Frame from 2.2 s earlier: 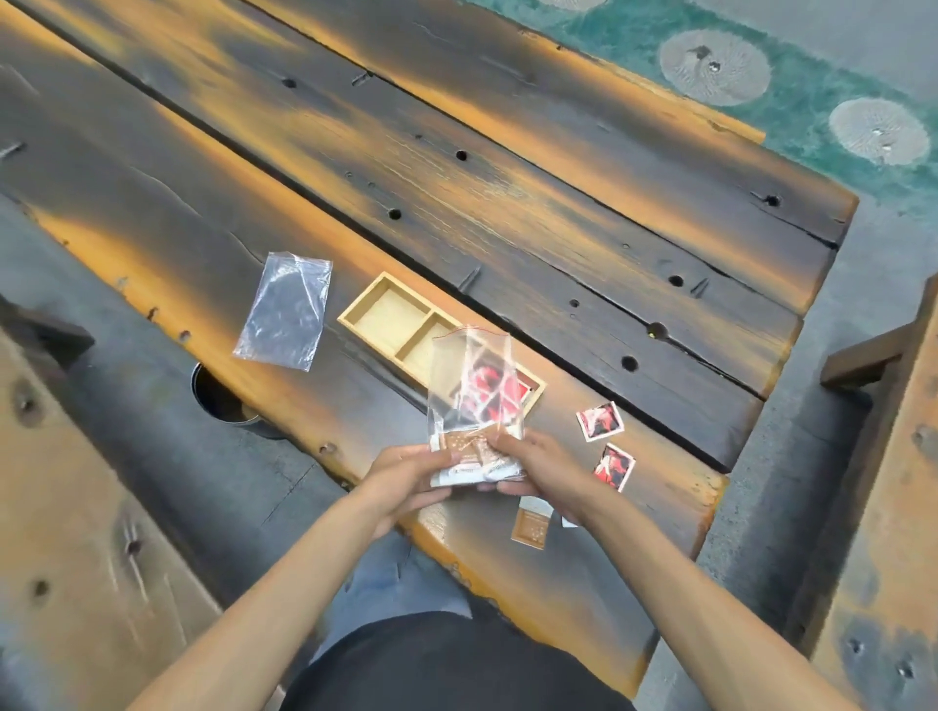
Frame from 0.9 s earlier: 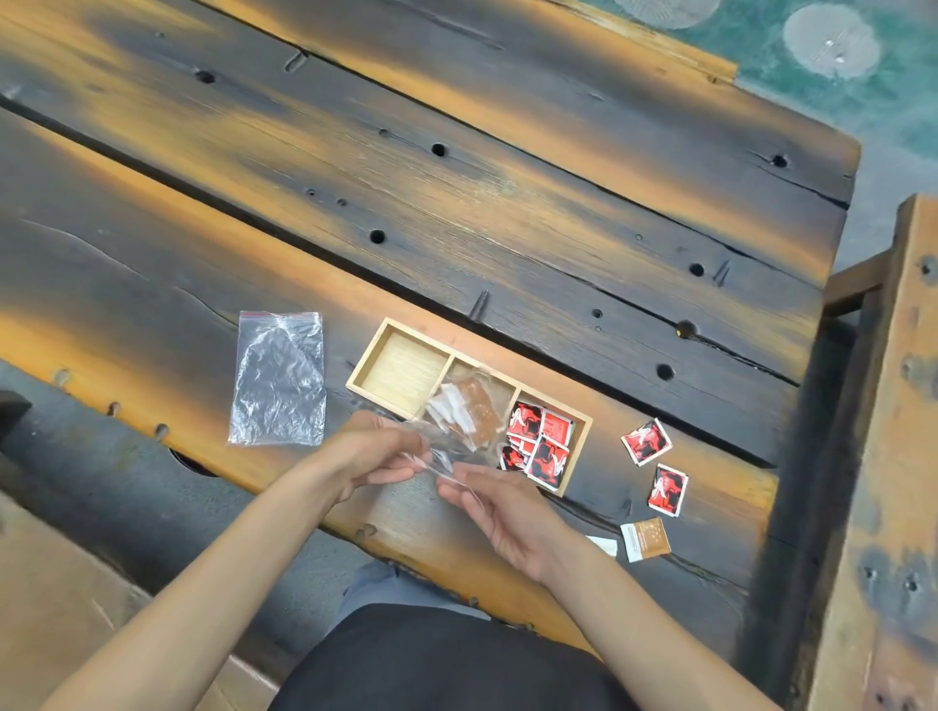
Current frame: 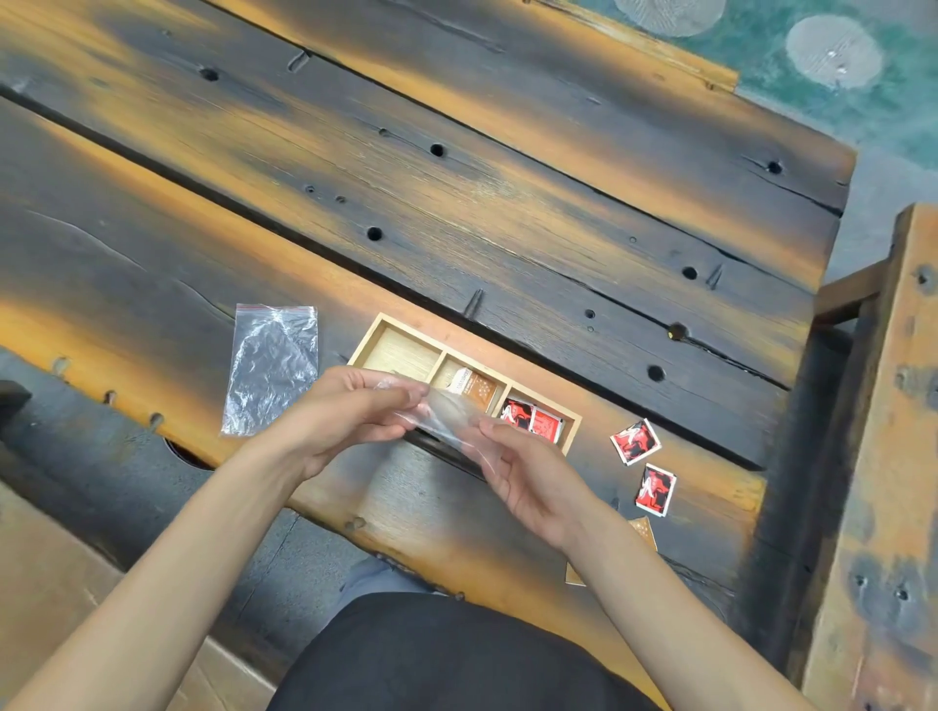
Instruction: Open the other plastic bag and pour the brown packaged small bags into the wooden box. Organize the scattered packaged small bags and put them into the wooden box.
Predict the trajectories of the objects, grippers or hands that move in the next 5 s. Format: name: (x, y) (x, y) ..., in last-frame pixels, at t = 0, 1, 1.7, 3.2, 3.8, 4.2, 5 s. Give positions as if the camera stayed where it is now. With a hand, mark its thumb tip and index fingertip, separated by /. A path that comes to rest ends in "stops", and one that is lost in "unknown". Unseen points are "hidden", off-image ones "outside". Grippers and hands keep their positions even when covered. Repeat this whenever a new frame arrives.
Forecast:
clear zip plastic bag: (440, 415) (396, 359) (279, 398) (272, 389) stops
bunch of brown and white packets: (471, 387) (471, 387) (471, 387) (471, 387) (467, 400) (457, 402) (476, 401)
left hand: (419, 398)/(427, 396) (333, 398)/(338, 370) (236, 440)/(241, 442) (373, 365)/(365, 311) (435, 415)/(446, 404) (451, 385)/(466, 361) (468, 401)/(475, 391)
right hand: (478, 430)/(461, 423) (441, 336)/(428, 344) (296, 362)/(288, 366) (445, 341)/(447, 310) (466, 438)/(469, 417) (486, 399)/(484, 381) (530, 406)/(522, 395)

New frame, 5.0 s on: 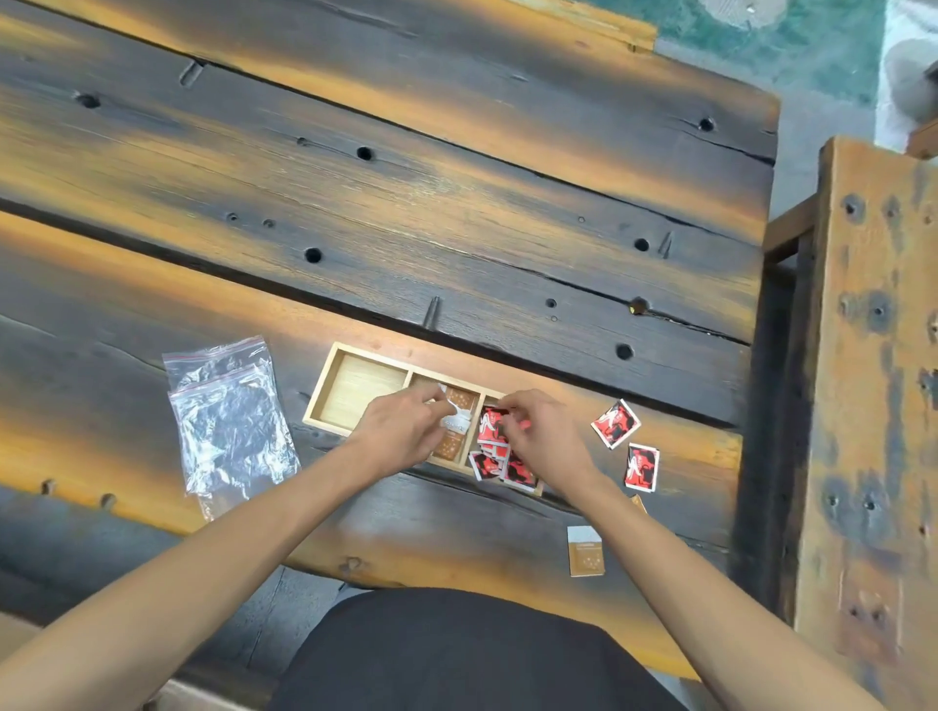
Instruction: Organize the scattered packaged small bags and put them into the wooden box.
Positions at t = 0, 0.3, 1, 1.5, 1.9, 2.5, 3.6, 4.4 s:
red and black packet: (616, 422) (616, 422) (616, 422) (616, 422) (616, 422) (616, 422) (622, 453) (452, 448)
red and black packet: (640, 468) (640, 468) (640, 468) (640, 468) (640, 468) (634, 471) (665, 492) (528, 443)
left hand: (445, 424)/(451, 410) (488, 478)/(491, 461) (503, 469)/(480, 476) (502, 468)/(499, 456) (504, 477)/(520, 433) (581, 472)/(586, 453) (627, 448)/(621, 439) (447, 441)/(442, 437)
right hand: (509, 417)/(499, 407) (522, 487)/(516, 467) (526, 483)/(523, 458) (532, 478)/(522, 461) (524, 489)/(518, 473) (634, 473)/(621, 455) (671, 489)/(678, 486) (534, 455)/(537, 441)

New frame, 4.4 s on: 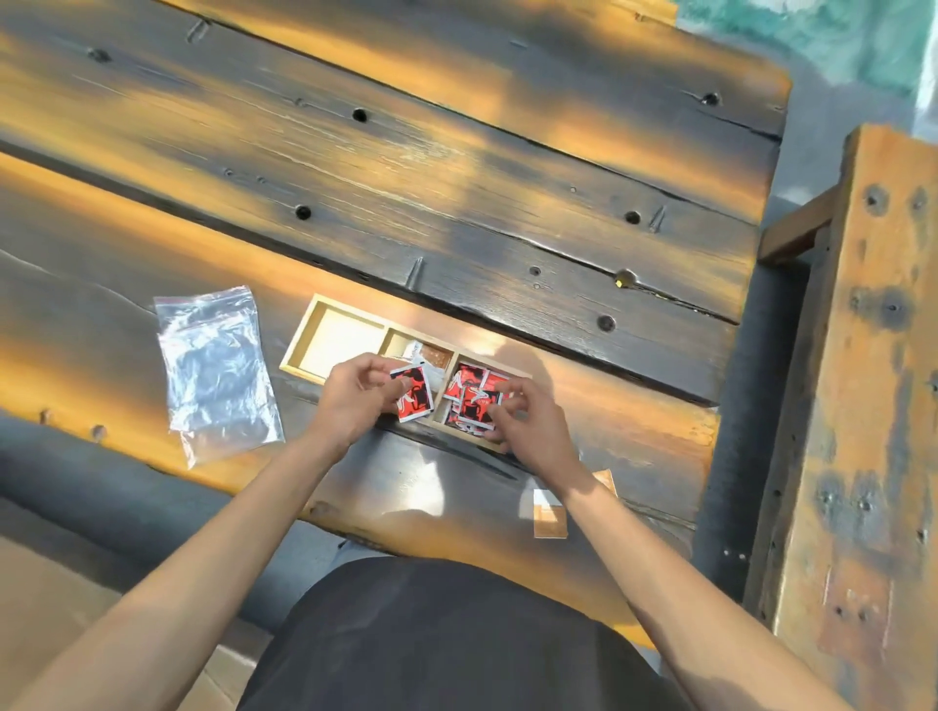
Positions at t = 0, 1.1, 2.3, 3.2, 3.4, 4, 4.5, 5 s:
red and black packet: (412, 393) (470, 390) hidden hidden hidden hidden hidden hidden
red and black packet: (490, 396) (477, 414) hidden hidden hidden hidden hidden hidden
brown and white packet: (550, 515) (550, 515) (550, 515) (536, 511) (504, 503) (386, 391) (391, 358) (390, 355)
brown and white packet: (602, 484) (602, 484) (585, 487) (599, 513) (577, 498) (457, 413) (417, 380) (414, 369)
left hand: (406, 386)/(401, 380) (480, 394)/(482, 379) (551, 493)/(551, 470) (547, 512)/(547, 510) (512, 493)/(508, 492) (389, 392)/(387, 392) (377, 352)/(377, 343) (373, 352)/(362, 358)
right hand: (492, 405)/(497, 393) (493, 432)/(483, 406) (594, 502)/(580, 463) (596, 510)/(596, 493) (576, 488)/(573, 479) (459, 411)/(471, 412) (427, 377)/(432, 377) (431, 382)/(432, 370)

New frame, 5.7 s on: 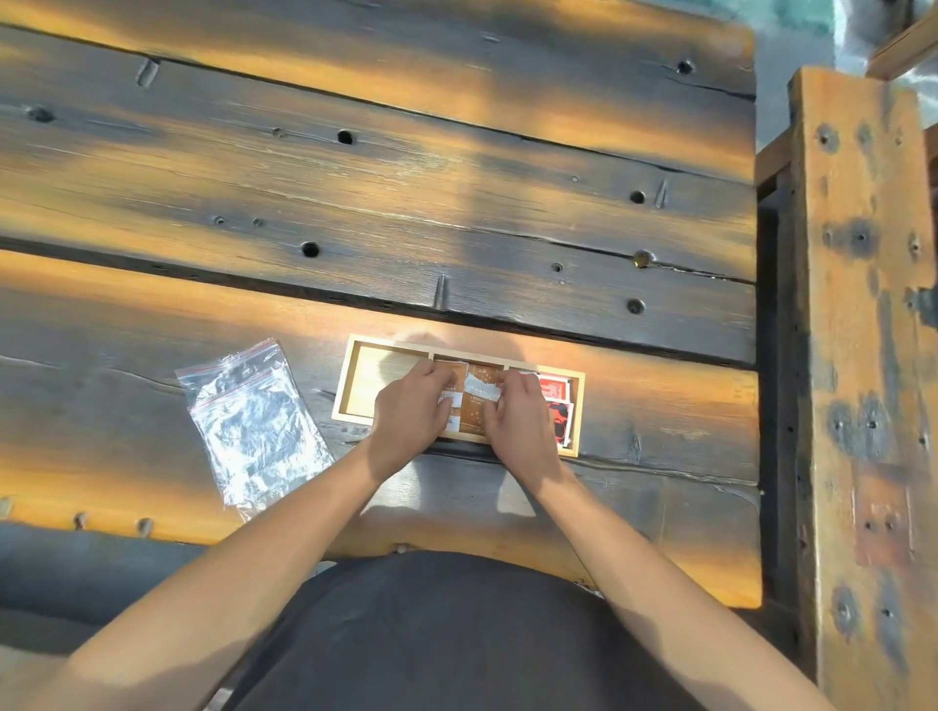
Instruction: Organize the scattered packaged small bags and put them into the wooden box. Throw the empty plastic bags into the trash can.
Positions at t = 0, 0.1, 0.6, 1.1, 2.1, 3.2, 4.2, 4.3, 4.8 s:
clear zip plastic bag: (259, 438) (259, 438) (259, 438) (259, 438) (295, 461) (285, 461) (233, 525) (202, 550) (71, 667)
clear zip plastic bag: (251, 419) (251, 419) (251, 419) (251, 419) (273, 440) (280, 460) (226, 524) (196, 549) (63, 670)
left hand: (444, 398)/(451, 380) (444, 402)/(455, 382) (452, 404)/(456, 384) (437, 404)/(448, 375) (275, 512)/(262, 507) (261, 527)/(259, 522) (201, 571)/(199, 620) (166, 598)/(167, 648) (30, 710)/outside
right hand: (494, 405)/(496, 382) (493, 410)/(491, 384) (497, 419)/(493, 406) (510, 391)/(505, 369) (332, 494)/(343, 498) (345, 459)/(343, 450) (272, 524)/(285, 533) (231, 569)/(250, 557) (116, 647)/(125, 641)

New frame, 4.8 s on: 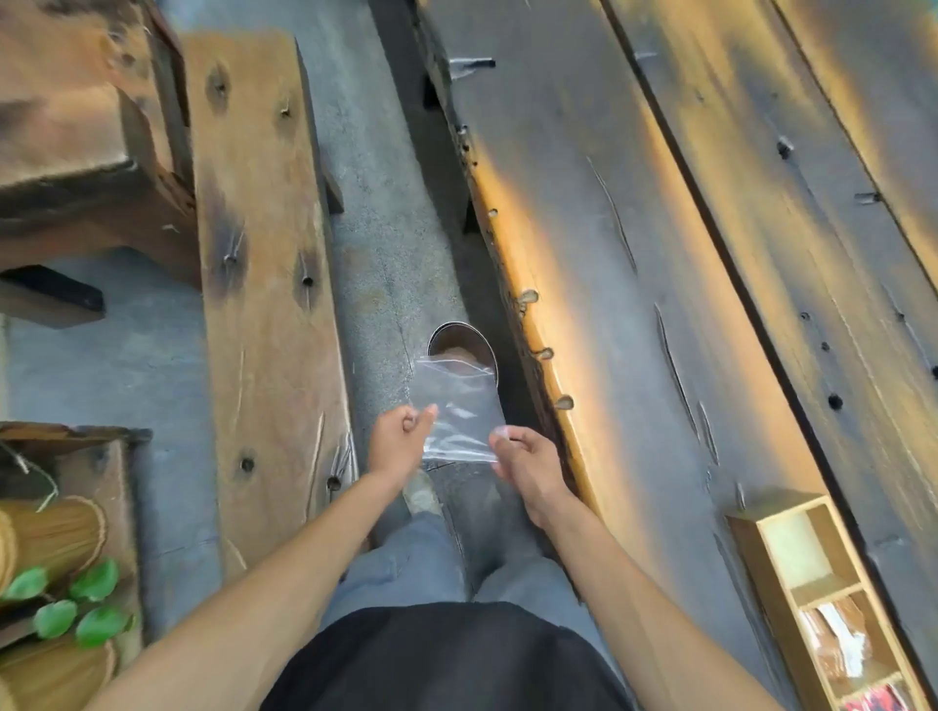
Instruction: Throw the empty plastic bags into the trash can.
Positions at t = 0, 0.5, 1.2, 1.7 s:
clear zip plastic bag: (456, 412) (461, 386) stops
clear zip plastic bag: (456, 409) (461, 384) stops
left hand: (433, 409)/(422, 432) (435, 397)/(436, 393) (433, 401)/(434, 398) (433, 393)/(433, 400)
right hand: (491, 440)/(490, 440) (488, 412)/(489, 411) (479, 412)/(477, 402) (479, 401)/(477, 409)

